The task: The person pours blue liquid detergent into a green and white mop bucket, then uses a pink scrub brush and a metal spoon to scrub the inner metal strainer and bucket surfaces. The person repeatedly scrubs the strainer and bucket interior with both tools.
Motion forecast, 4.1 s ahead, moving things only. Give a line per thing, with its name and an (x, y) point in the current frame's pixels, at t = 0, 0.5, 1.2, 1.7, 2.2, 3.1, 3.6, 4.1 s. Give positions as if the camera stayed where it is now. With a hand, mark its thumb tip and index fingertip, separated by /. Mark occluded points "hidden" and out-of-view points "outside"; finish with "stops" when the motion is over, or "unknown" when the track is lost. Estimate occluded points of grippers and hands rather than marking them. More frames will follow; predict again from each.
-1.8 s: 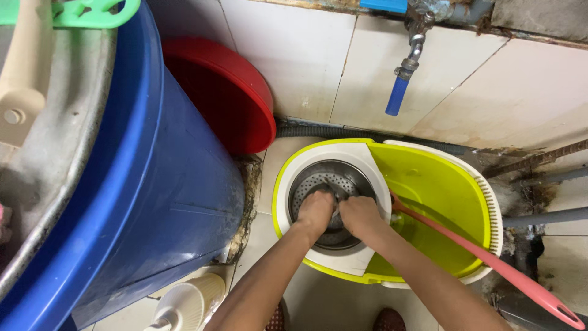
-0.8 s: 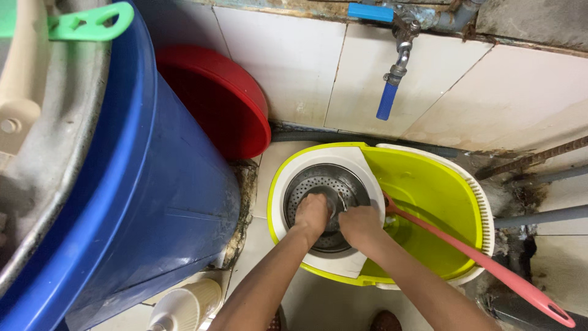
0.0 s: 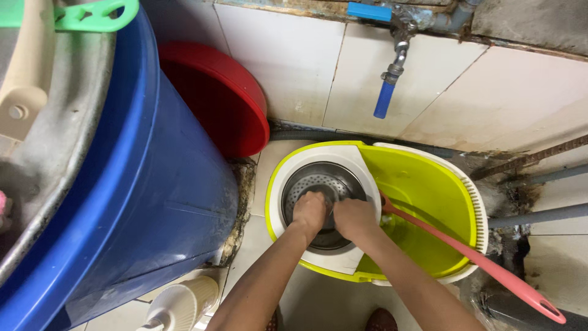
metal spoon: (335, 198) (333, 194) (333, 219) (341, 222) (347, 217) (338, 224) (335, 223) (325, 227)
right hand: (342, 222)/(343, 219) (340, 203)/(345, 204) (341, 215)/(344, 216) (355, 212)/(356, 214) (356, 207)/(357, 208) (350, 212)/(352, 214) (349, 214)/(350, 214) (343, 227)/(338, 223)

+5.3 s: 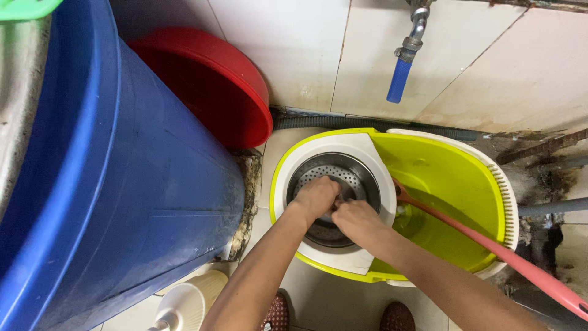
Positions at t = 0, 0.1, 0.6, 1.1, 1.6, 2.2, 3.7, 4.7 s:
metal spoon: (334, 212) (333, 221) (339, 223) (346, 218) (319, 193) (343, 167) (321, 184) (323, 188)
perforated metal strainer basket: (334, 200) (333, 200) (334, 200) (333, 200) (342, 194) stops
left hand: (330, 201)/(333, 198) (328, 198)/(332, 196) (327, 199)/(336, 196) (329, 200)/(335, 197) (355, 205)/(348, 194) (360, 208)/(356, 196) (359, 201)/(353, 185) (354, 204)/(343, 185)
right hand: (345, 222)/(346, 224) (350, 227)/(349, 226) (353, 224)/(358, 226) (366, 211)/(368, 214) (334, 187)/(335, 188) (352, 172)/(355, 172) (340, 181)/(336, 182) (345, 181)/(337, 178)

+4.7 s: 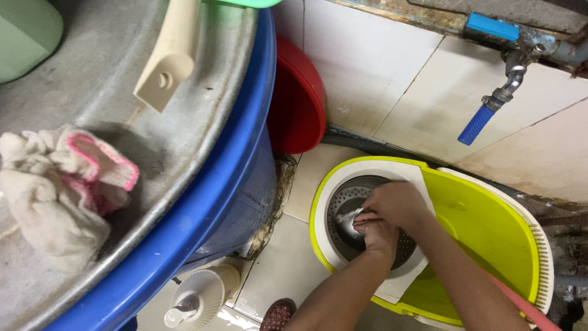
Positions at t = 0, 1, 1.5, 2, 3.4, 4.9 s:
metal spoon: (353, 213) (357, 208) (379, 203) (378, 204) (366, 198) (386, 202)
left hand: (377, 236)/(369, 215) (367, 240)/(368, 237) (374, 243)/(375, 230) (377, 243)/(376, 233) (385, 233)/(381, 227) (345, 207)/(343, 199)
right hand: (377, 212)/(369, 207) (386, 213)/(378, 213) (395, 210)/(388, 209) (397, 213)/(395, 213) (385, 203)/(384, 203) (397, 215)/(394, 211)

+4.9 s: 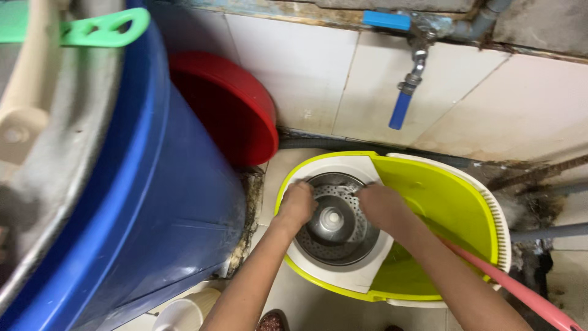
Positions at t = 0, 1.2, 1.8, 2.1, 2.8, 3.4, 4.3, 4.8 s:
metal spoon: (353, 192) (337, 206) (335, 206) (337, 207) (345, 207) (342, 207) (355, 215) (348, 207)
left hand: (315, 204)/(313, 197) (334, 225)/(326, 216) (327, 223)/(324, 221) (330, 224)/(325, 220) (330, 221)/(326, 220) (327, 220)/(325, 219) (330, 220)/(330, 221) (336, 225)/(326, 220)
right hand: (365, 202)/(362, 199) (352, 225)/(350, 216) (346, 227)/(347, 232) (350, 233)/(351, 225) (355, 230)/(356, 232) (353, 226)/(356, 227) (362, 233)/(363, 232) (359, 222)/(358, 218)

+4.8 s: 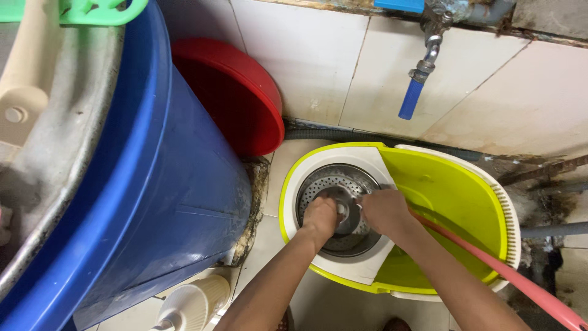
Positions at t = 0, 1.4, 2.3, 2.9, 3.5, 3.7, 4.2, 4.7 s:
metal spoon: (355, 200) (345, 193) (354, 186) (361, 187) (363, 183) (348, 180) (357, 182) (355, 190)
left hand: (341, 217)/(332, 212) (334, 212)/(336, 214) (344, 222)/(348, 213) (343, 221)/(348, 216) (347, 217)/(350, 215) (348, 216)/(350, 216) (345, 216)/(348, 213) (342, 199)/(335, 203)
right hand: (365, 215)/(364, 211) (360, 202)/(357, 199) (366, 201)/(360, 194) (370, 203)/(366, 195) (379, 194)/(379, 192) (361, 190)/(354, 182) (370, 195)/(369, 193) (364, 195)/(357, 191)

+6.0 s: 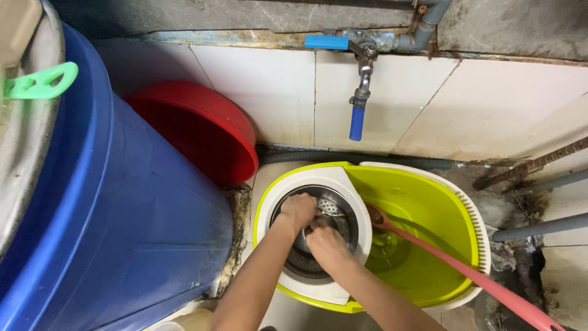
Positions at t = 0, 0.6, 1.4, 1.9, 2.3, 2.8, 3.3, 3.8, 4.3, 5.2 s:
metal spoon: (308, 234) (309, 231) (307, 236) (310, 236) (312, 236) (315, 235) (321, 198) (316, 201) (325, 199) (324, 196)
perforated metal strainer basket: (314, 231) (312, 231) (314, 230) (309, 229) (309, 230) (313, 227) (317, 226) (324, 225) stops
left hand: (315, 212)/(309, 209) (305, 205)/(303, 206) (310, 212)/(312, 213) (302, 210)/(303, 207) (291, 220)/(295, 213) (316, 222)/(317, 206) (317, 234)/(318, 236) (326, 233)/(328, 233) (323, 232)/(326, 230) (328, 234)/(332, 230)
right hand: (318, 242)/(317, 242) (317, 240)/(313, 237) (320, 238)/(316, 239) (312, 238)/(311, 240) (314, 240)/(311, 241) (321, 222)/(319, 213) (331, 208)/(327, 201) (323, 210)/(329, 207) (334, 210)/(335, 207) (339, 204)/(336, 195)

